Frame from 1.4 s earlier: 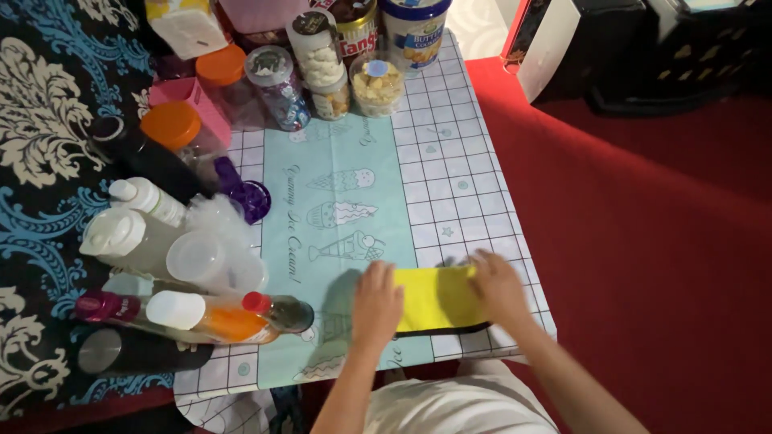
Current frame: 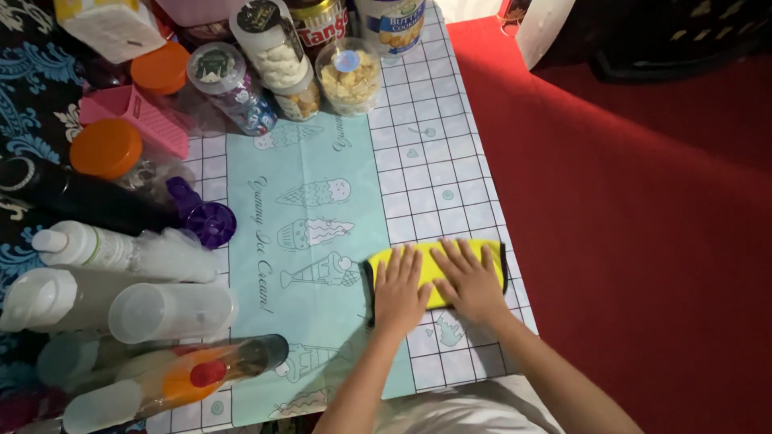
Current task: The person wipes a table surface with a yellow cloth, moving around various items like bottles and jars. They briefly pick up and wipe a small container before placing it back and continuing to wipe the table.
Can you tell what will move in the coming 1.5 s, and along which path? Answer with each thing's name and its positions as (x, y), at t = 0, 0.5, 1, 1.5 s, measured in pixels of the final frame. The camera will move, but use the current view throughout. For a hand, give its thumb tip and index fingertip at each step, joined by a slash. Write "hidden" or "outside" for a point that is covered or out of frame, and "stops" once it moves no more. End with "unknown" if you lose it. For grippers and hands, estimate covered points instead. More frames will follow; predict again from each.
yellow cloth with black trim: (434, 277) (438, 304) (436, 355) (365, 345)
left hand: (430, 282)/(420, 250) (436, 315)/(425, 279) (434, 367)/(420, 328) (360, 359)/(345, 325)
right hand: (434, 281)/(431, 249) (436, 312)/(433, 277) (437, 365)/(434, 327) (363, 352)/(356, 318)

